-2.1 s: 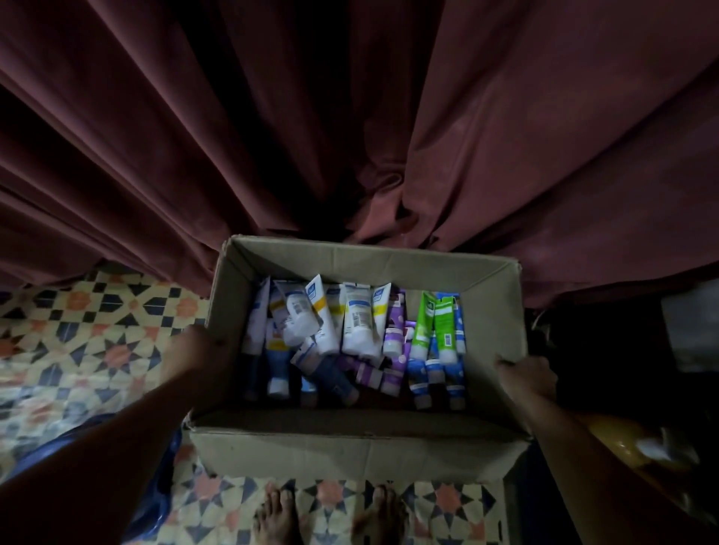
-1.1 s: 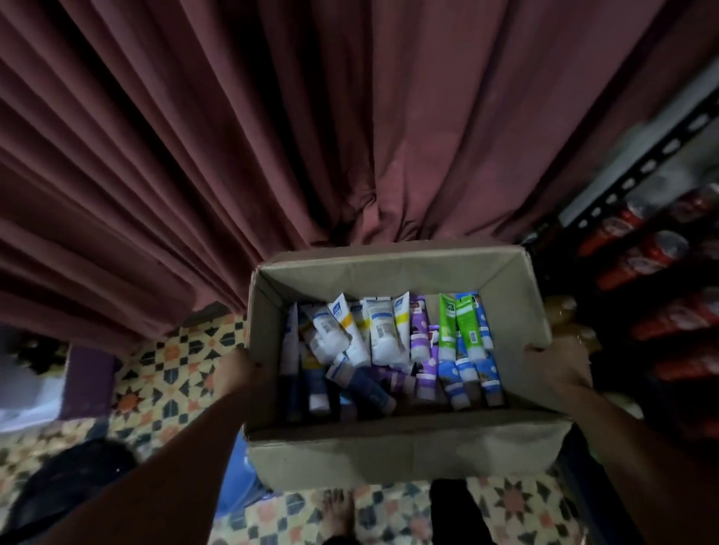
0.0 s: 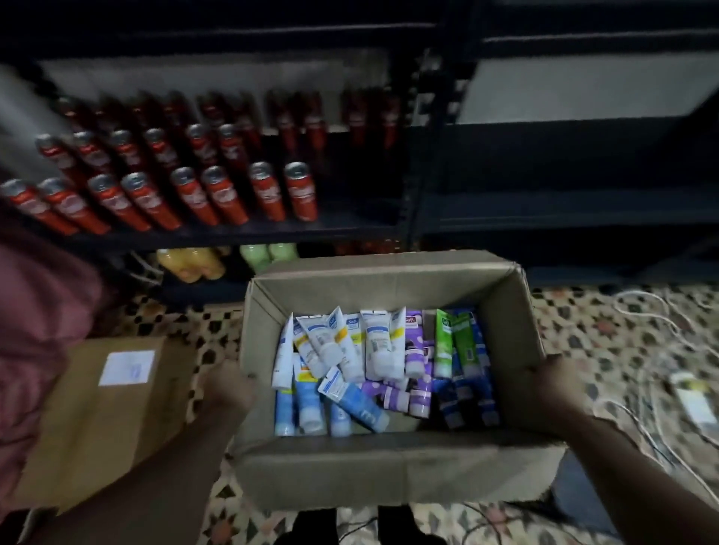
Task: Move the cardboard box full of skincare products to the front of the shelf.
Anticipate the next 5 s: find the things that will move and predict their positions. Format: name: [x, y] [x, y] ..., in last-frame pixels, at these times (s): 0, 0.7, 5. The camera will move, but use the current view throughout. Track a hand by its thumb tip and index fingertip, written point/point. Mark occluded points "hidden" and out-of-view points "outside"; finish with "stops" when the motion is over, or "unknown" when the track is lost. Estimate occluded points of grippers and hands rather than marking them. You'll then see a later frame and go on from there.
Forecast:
open cardboard box: [393, 380] [587, 396] hidden
left hand: [257, 376]/[238, 379] [481, 312]/[465, 307] unknown
right hand: [539, 371]/[544, 382] outside unknown

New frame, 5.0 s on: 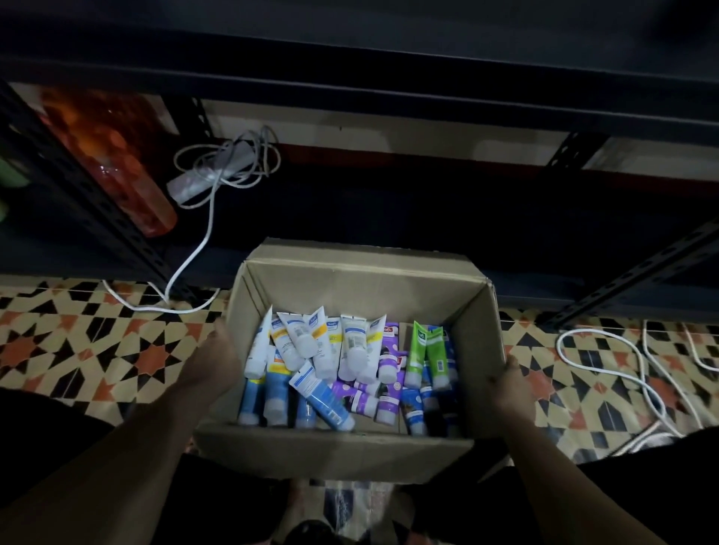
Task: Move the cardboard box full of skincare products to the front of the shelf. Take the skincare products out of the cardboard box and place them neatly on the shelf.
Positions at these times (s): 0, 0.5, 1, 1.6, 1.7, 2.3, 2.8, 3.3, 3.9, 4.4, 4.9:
white tube with yellow band: [355, 344] [355, 344] [355, 347] [347, 357] [349, 357] [333, 325] outside outside outside outside outside
white tube with yellow band: [374, 345] [371, 348] [373, 354] [371, 359] [371, 363] [378, 338] outside outside outside outside outside

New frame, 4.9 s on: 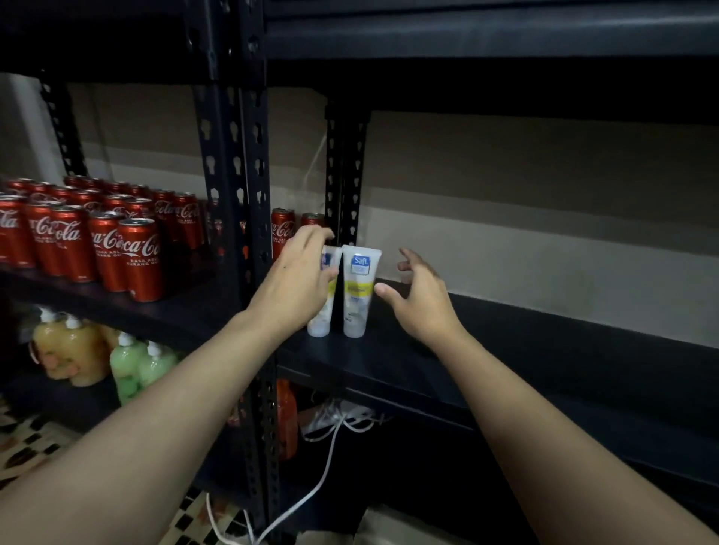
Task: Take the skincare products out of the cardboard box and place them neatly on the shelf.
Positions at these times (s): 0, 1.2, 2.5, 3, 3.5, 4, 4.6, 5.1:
white tube with orange band: hidden outside outside outside [390, 314] [370, 311] stops
white tube with orange band: hidden outside outside outside [464, 335] [419, 304] [405, 304] [400, 301]
left hand: [335, 265]/[332, 232] outside outside outside [417, 272]/[414, 276] [385, 262]/[384, 262] [382, 272]/[390, 261] [381, 269]/[389, 257]
right hand: [378, 286]/[400, 250] outside outside outside [499, 292]/[488, 296] [436, 262]/[438, 270] [419, 269]/[419, 278] [413, 264]/[413, 276]

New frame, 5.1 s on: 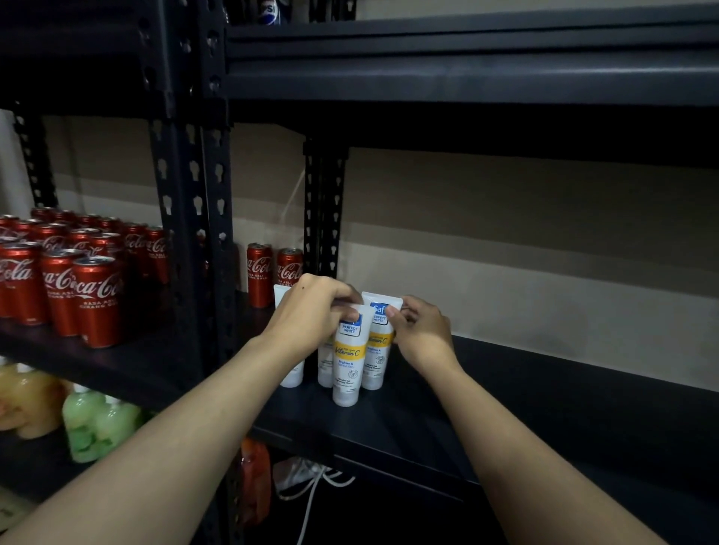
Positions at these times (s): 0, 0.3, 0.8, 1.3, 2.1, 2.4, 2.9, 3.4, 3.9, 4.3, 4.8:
white tube with orange band: [379, 342] [376, 340] [376, 340] [374, 362] stops
white tube with yellow band: hidden hidden hidden hidden outside outside outside outside outside [399, 480] [401, 360]
white tube with yellow band: hidden hidden hidden hidden outside outside outside outside outside [461, 517] [444, 347]
left hand: [354, 312]/[363, 299] [351, 311]/[361, 299] [354, 309]/[363, 300] [381, 370]/[380, 376] outside outside outside outside outside [400, 423]/[410, 400] [412, 323]/[415, 306]
right hand: [389, 305]/[390, 318] [385, 304]/[384, 313] [385, 307]/[387, 302] [435, 379]/[426, 365] outside outside outside outside outside [480, 453]/[492, 443] [450, 306]/[461, 295]

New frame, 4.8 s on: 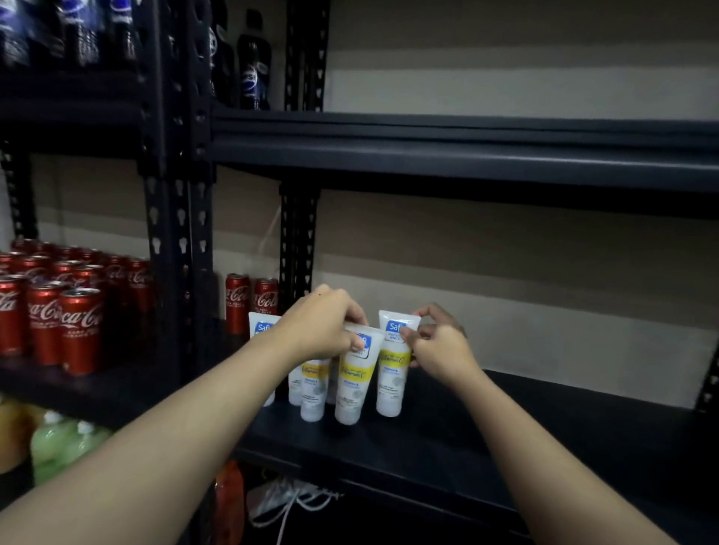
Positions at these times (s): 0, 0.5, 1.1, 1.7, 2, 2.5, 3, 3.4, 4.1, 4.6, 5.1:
white tube with yellow band: [356, 374] [359, 382] [353, 379] [353, 378] [350, 376] [350, 375] [345, 357] stops
white tube with yellow band: [394, 363] [382, 368] [375, 361] [373, 362] [371, 362] [372, 361] [367, 337] stops
green Safi tube: outside outside outside outside outside outside outside outside outside outside [396, 395]
green Safi tube: outside outside outside outside outside outside outside outside outside outside [459, 426]
left hand: [365, 342]/[368, 329] [363, 349]/[366, 333] [360, 342]/[365, 329] [359, 337]/[364, 323] [361, 331]/[355, 327] [366, 327]/[359, 315] [389, 530]/[415, 509] outside outside outside [401, 372]/[393, 367]
right hand: [399, 328]/[408, 318] [386, 339]/[393, 334] [374, 334]/[381, 328] [375, 335]/[380, 326] [374, 335]/[379, 327] [379, 335]/[386, 316] [438, 522]/[425, 516] outside outside outside [439, 386]/[464, 375]

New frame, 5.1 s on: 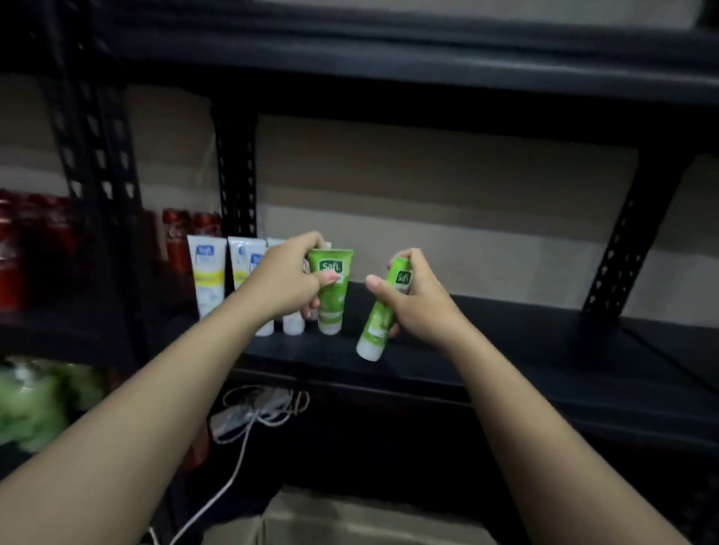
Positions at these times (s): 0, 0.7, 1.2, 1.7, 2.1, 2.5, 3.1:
green Safi tube: [330, 290] [321, 306] [322, 308] [326, 307] [326, 307] [326, 304] [326, 296]
green Safi tube: [384, 309] [349, 291] stops
left hand: [334, 270]/[327, 265] [318, 280]/[323, 266] [312, 280]/[332, 261] [337, 282]/[328, 255] [339, 291]/[329, 264] [352, 282]/[324, 229] [306, 527]/[309, 527]
right hand: [366, 276]/[389, 268] [337, 280]/[350, 268] [340, 292]/[350, 275] [344, 292]/[347, 266] [343, 293]/[347, 271] [349, 290]/[368, 254] [371, 520]/[363, 519]

